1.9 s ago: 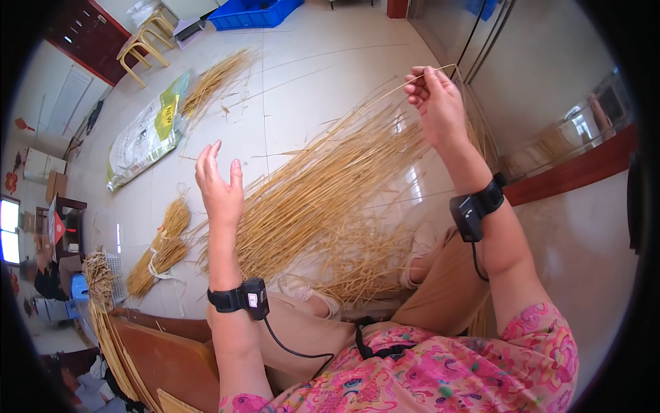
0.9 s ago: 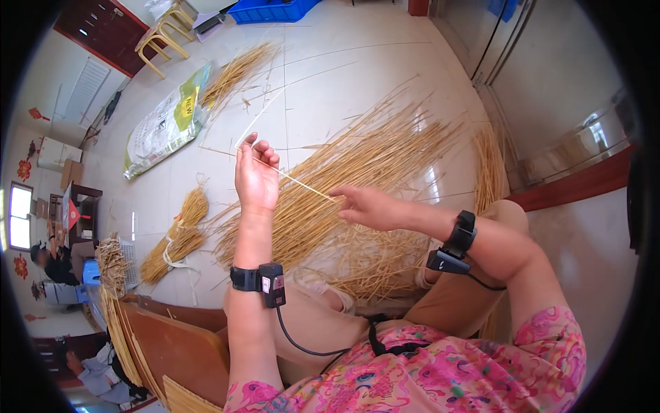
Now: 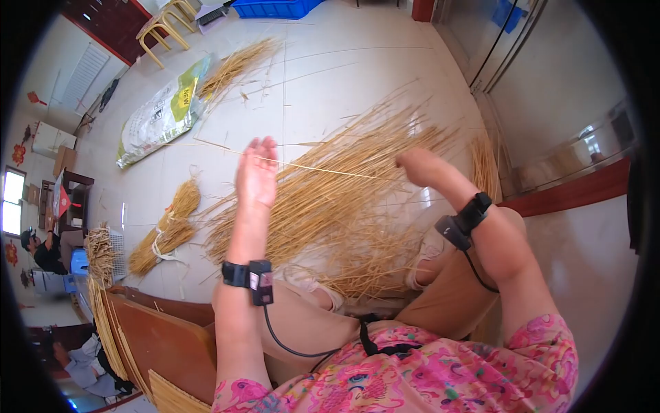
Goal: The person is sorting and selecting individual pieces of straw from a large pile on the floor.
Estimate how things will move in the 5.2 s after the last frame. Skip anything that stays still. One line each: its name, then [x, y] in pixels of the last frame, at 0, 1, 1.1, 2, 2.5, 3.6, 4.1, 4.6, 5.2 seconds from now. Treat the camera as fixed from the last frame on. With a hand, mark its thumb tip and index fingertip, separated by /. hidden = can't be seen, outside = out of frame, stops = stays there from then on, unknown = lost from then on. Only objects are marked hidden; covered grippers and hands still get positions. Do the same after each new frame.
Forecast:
thin pale straw stalk: [325, 170] [358, 164] [361, 163] [406, 134] [401, 124] [426, 94] hidden hidden hidden
left hand: [249, 148]/[257, 141] [204, 159]/[210, 152] [198, 159]/[202, 153] [245, 179]/[247, 179] [238, 186]/[247, 186] [175, 167]/[178, 158] [378, 248]/[380, 231] [338, 240]/[337, 233] [321, 237]/[320, 234]
right hand: [410, 169]/[403, 165] [418, 179]/[416, 178] [417, 179]/[414, 178] [436, 134]/[434, 144] [446, 116]/[446, 126] [438, 99]/[432, 108] [562, 58]/[545, 55] [514, 234]/[515, 237] [529, 145]/[519, 145]

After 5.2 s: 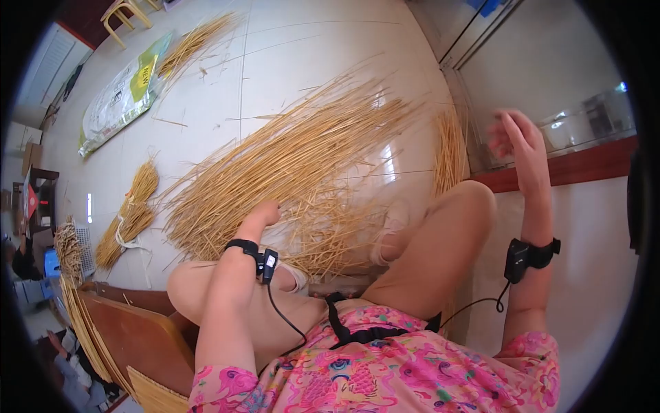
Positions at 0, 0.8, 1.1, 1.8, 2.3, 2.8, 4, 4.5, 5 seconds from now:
long golden straw stalk: hidden hidden hidden [391, 67] [378, 71] [360, 71] [401, 56] [370, 66] [376, 63]
left hand: [279, 213]/[278, 210] [241, 177]/[239, 174] [243, 177]/[243, 176] [270, 157]/[269, 155] [271, 175]/[270, 167] [203, 160]/[204, 136] [199, 140]/[204, 140] [301, 147]/[295, 143] [287, 139]/[289, 142]
right hand: [505, 115]/[493, 115] [332, 153]/[340, 147] [333, 149]/[339, 142] [287, 152]/[285, 155] [337, 97]/[335, 103] [373, 57]/[364, 64] [387, 61]/[379, 67] [312, 129]/[304, 132] [310, 131]/[310, 136]

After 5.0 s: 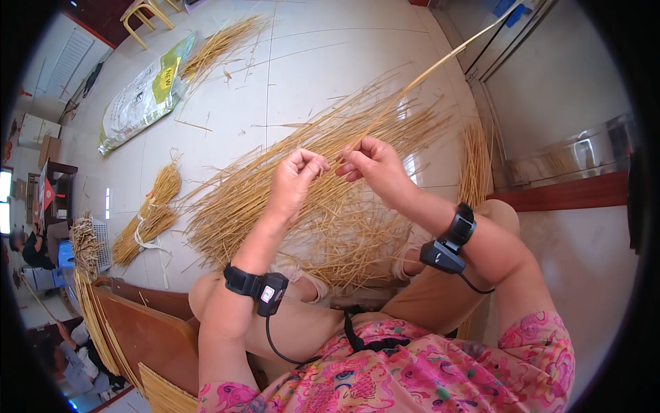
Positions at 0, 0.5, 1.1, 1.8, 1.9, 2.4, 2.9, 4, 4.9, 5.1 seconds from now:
long golden straw stalk: [412, 85] [436, 75] [441, 94] [433, 108] [424, 109] [428, 135] [434, 127] [426, 109] [383, 125] [369, 137]
left hand: [321, 158]/[323, 161] [266, 148]/[267, 151] [322, 185]/[322, 177] [323, 173]/[324, 165] [321, 171]/[321, 166] [327, 170]/[328, 167] [281, 146]/[284, 153] [292, 180]/[296, 168] [315, 166]/[315, 158] [328, 159]/[329, 153]
right hand: [345, 152]/[345, 157] [364, 135]/[364, 139] [339, 168]/[337, 169] [348, 151]/[339, 157] [354, 144]/[347, 151] [341, 166]/[329, 168] [350, 155]/[341, 160] [365, 132]/[358, 138] [380, 121]/[370, 127] [362, 135]/[352, 141]

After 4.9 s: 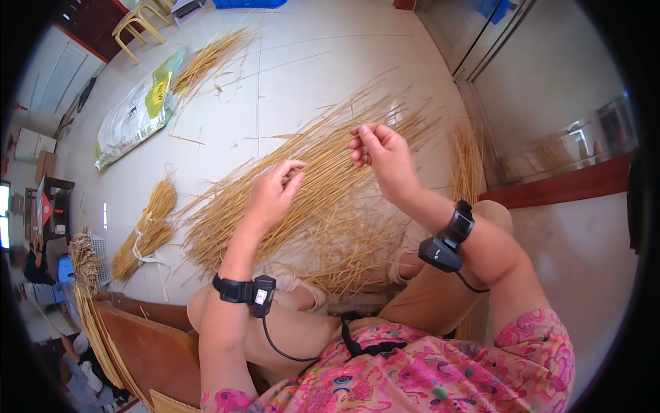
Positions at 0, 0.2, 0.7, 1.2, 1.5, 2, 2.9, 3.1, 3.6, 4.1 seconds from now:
long golden straw stalk: [366, 132] [353, 145] [352, 142] [370, 128] [364, 129] [347, 148] [359, 143] [366, 132] [358, 137] [353, 148]
left hand: [302, 176]/[302, 168] [314, 169]/[315, 163] [267, 151]/[268, 155] [318, 214]/[319, 201] [292, 176]/[288, 173] [307, 176]/[309, 172] [289, 172]/[289, 171] [252, 171]/[251, 173] [303, 180]/[307, 177] [310, 187]/[311, 184]
right hand: [363, 128]/[354, 135] [345, 144]/[337, 150] [367, 129]/[359, 137] [381, 111]/[371, 120] [378, 110]/[369, 119] [335, 154]/[330, 156] [331, 159]/[326, 163] [344, 143]/[339, 148] [344, 145]/[340, 147] [334, 161]/[332, 163]

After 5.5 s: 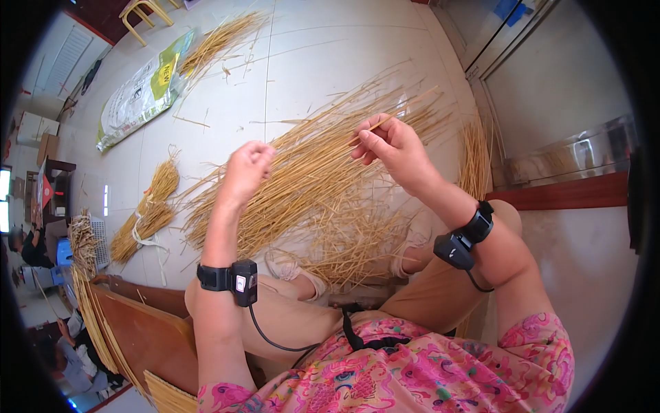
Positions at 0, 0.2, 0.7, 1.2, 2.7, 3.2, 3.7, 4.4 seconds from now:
long golden straw stalk: [384, 122] [379, 122] [379, 124] [381, 128] [394, 113] [393, 117] [394, 119] [413, 127]
left hand: [272, 149]/[275, 152] [321, 165]/[326, 164] [323, 159]/[326, 159] [299, 149]/[296, 153] [322, 167]/[324, 161] [321, 168]/[322, 163] [320, 168]/[320, 164] [283, 147]/[286, 149]
right hand: [364, 132]/[361, 132] [357, 137]/[354, 136] [351, 139]/[347, 142] [345, 147]/[341, 152] [347, 145]/[346, 148] [341, 153]/[340, 155] [341, 154]/[338, 156] [348, 147]/[343, 146]

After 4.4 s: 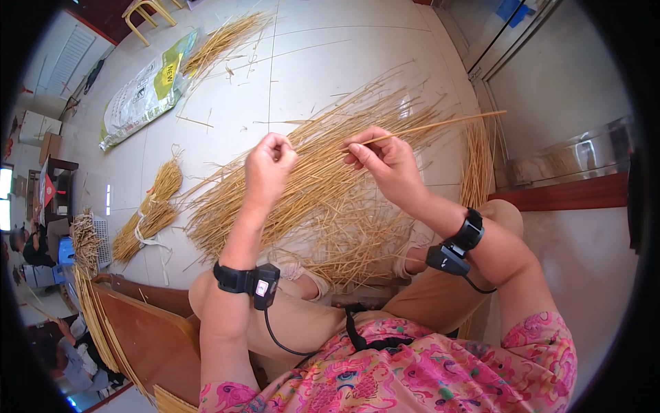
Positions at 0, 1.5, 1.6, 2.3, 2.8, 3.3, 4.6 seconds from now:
long golden straw stalk: [418, 129] [415, 132] [418, 119] [424, 80] [278, 74] [369, 70] hidden
left hand: [288, 148]/[291, 150] [284, 160]/[281, 160] [267, 159]/[264, 160] [307, 175]/[294, 163] [274, 127]/[279, 112] [319, 136]/[320, 100] [292, 214]/[290, 206]
right hand: [353, 148]/[349, 147] [350, 151]/[346, 151] [360, 139]/[356, 137] [397, 92]/[392, 94] [354, 133]/[348, 125] [296, 151]/[292, 154] [487, 281]/[487, 272]

